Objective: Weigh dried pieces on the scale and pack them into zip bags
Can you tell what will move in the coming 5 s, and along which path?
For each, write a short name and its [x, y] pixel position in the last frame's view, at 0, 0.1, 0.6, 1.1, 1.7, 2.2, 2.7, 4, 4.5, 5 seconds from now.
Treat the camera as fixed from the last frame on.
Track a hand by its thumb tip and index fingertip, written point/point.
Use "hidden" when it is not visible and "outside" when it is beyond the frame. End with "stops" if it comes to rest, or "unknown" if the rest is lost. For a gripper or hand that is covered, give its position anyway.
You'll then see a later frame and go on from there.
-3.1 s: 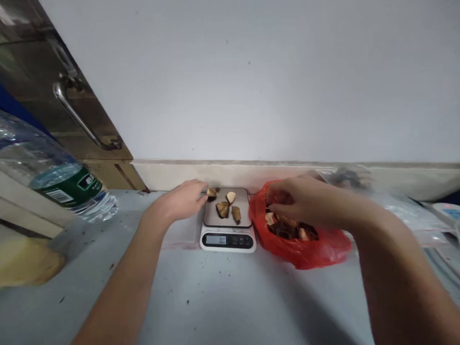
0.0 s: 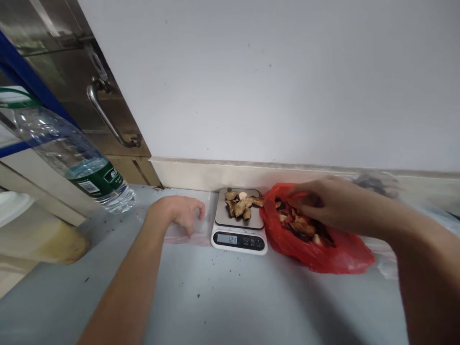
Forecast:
clear zip bag: [188, 226] [188, 226] [188, 226] [195, 204] [201, 216] [210, 197] [217, 193] [217, 203] [201, 198] [202, 205]
bunch of tan and brown dried pieces: [241, 205] [241, 205] [241, 205] [241, 205] [241, 205] [241, 205] [241, 205] [231, 197] [234, 201] [234, 200]
left hand: [187, 238]/[199, 224] [186, 233]/[199, 225] [178, 217]/[194, 213] [198, 201]/[206, 190] [225, 207]/[210, 189] [220, 175]/[214, 173] [235, 221]/[233, 163] [236, 221]/[230, 196] [211, 209]/[207, 180] [212, 219]/[211, 195]

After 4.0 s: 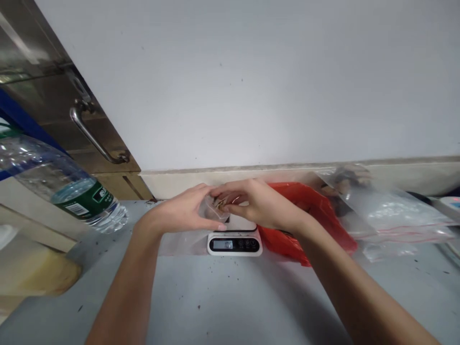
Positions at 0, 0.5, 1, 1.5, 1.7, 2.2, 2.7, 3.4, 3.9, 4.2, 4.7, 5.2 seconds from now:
clear zip bag: [210, 211] [194, 208] [195, 214] [210, 212] [205, 209] [196, 203] [200, 214] [214, 228] [240, 212] [242, 208] [248, 216] [245, 212]
bunch of tan and brown dried pieces: [220, 204] [226, 206] [227, 205] [231, 197] [210, 197] hidden hidden [214, 248] [237, 227] [235, 220] [246, 226] [240, 225]
left hand: [228, 226]/[222, 203] [204, 217]/[199, 189] [206, 227]/[204, 203] [221, 228]/[219, 200] [221, 224]/[222, 193] [201, 212]/[202, 185] [201, 227]/[210, 204] [201, 206]/[209, 170] [215, 192]/[211, 190] [225, 189]/[217, 198] [237, 199]/[231, 211] [228, 192]/[221, 206]
right hand: [227, 209]/[207, 206] [225, 212]/[221, 195] [225, 213]/[219, 204] [228, 208]/[219, 196] [210, 212]/[207, 183] [216, 190]/[209, 180] unknown

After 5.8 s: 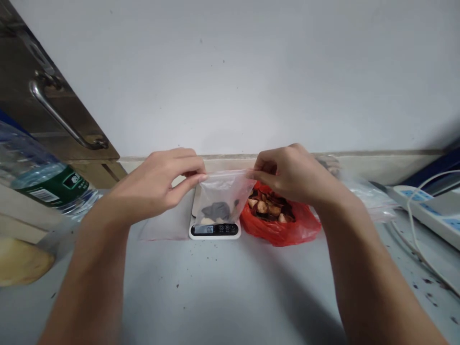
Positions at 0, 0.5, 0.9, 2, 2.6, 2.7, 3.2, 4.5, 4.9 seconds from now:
clear zip bag: [221, 198] [220, 193] [350, 142] [330, 183] stops
clear zip bag: [167, 225] [167, 225] [167, 225] [167, 225] [167, 225] [159, 223] [177, 181] [162, 226] [162, 226]
bunch of tan and brown dried pieces: [216, 213] [210, 203] [322, 137] [339, 168] stops
bunch of dark dried pieces: hidden hidden hidden hidden hidden hidden [252, 195] [210, 201] [210, 197]
left hand: [203, 174]/[195, 187] [217, 163]/[225, 174] [261, 191]/[269, 197] [176, 214]/[180, 213] [163, 228]/[170, 226] [160, 224]/[167, 224] [184, 179]/[184, 180] [178, 224]/[180, 211] [186, 211]/[186, 207]
right hand: [252, 175]/[259, 181] [239, 196]/[228, 182] [355, 152]/[319, 131] [257, 207]/[255, 205] [256, 206]/[249, 203] [256, 207]/[248, 204] [261, 209]/[249, 207] [224, 204]/[202, 208] [247, 188]/[243, 194]

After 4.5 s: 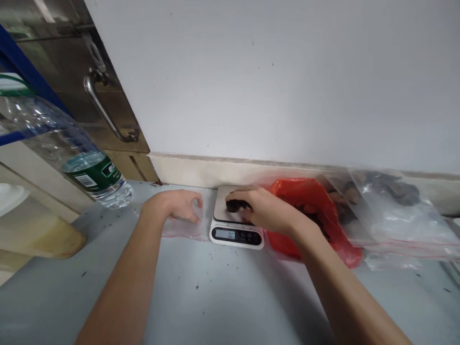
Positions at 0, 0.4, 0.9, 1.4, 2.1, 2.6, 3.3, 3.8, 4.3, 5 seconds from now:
round tan dried piece: hidden hidden hidden [294, 183] [252, 214] [252, 214] [252, 214] [254, 208] [288, 193] hidden
left hand: [200, 223]/[200, 210] [210, 212]/[208, 207] [228, 202]/[228, 200] [222, 204]/[224, 201] [218, 207]/[219, 201] [218, 208]/[219, 203] [210, 210]/[211, 203] [214, 210]/[212, 203] [195, 226]/[202, 207] [187, 229]/[204, 213]
right hand: [249, 210]/[225, 211] [279, 196]/[273, 202] [298, 225]/[292, 221] [278, 190]/[277, 191] [244, 193]/[238, 193] [244, 199]/[238, 193] [257, 206]/[248, 203] [255, 211]/[255, 214] [290, 194]/[287, 198] [273, 191]/[261, 185]

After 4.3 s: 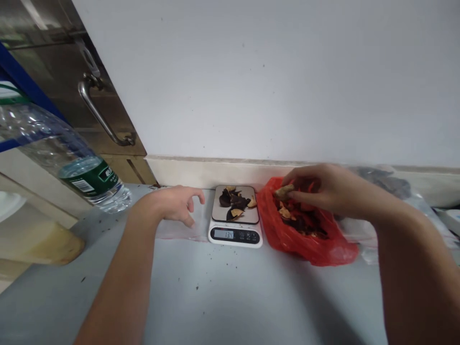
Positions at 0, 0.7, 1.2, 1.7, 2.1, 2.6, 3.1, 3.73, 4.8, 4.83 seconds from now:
clear zip bag: [184, 224] [184, 224] [184, 224] [197, 201] [206, 201] [207, 193] [201, 202] [209, 201] stops
bunch of dark dried pieces: [236, 202] [236, 202] [236, 202] [236, 202] [236, 202] [236, 202] [231, 200] [230, 207] [227, 198] [225, 199]
left hand: [193, 227]/[201, 208] [186, 231]/[203, 214] [181, 226]/[203, 213] [205, 199]/[208, 173] [217, 194]/[215, 175] [221, 215]/[218, 171] [207, 221]/[209, 191] [222, 222]/[221, 189] stops
right hand: [286, 192]/[283, 197] [269, 190]/[257, 184] [253, 190]/[244, 185] [220, 204]/[201, 196] [230, 196]/[231, 205] [229, 180]/[233, 178] [228, 203]/[221, 192] [221, 196]/[217, 185] [224, 202]/[218, 185] [223, 200]/[219, 183]

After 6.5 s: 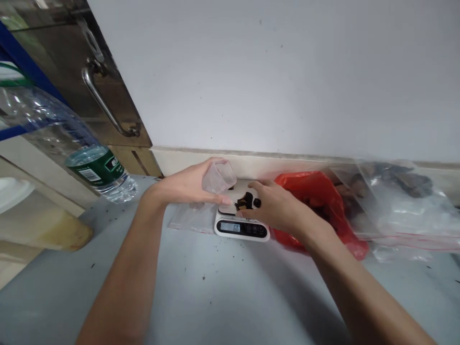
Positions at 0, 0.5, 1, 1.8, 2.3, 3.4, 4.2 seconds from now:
clear zip bag: [217, 182] [216, 194] [223, 191] [204, 185] hidden [204, 195] [207, 199]
bunch of dark dried pieces: hidden [246, 194] [237, 177] [207, 184] hidden [206, 197] hidden
left hand: [236, 202]/[225, 162] [231, 214]/[227, 180] [243, 211]/[234, 174] [215, 202]/[213, 166] unknown

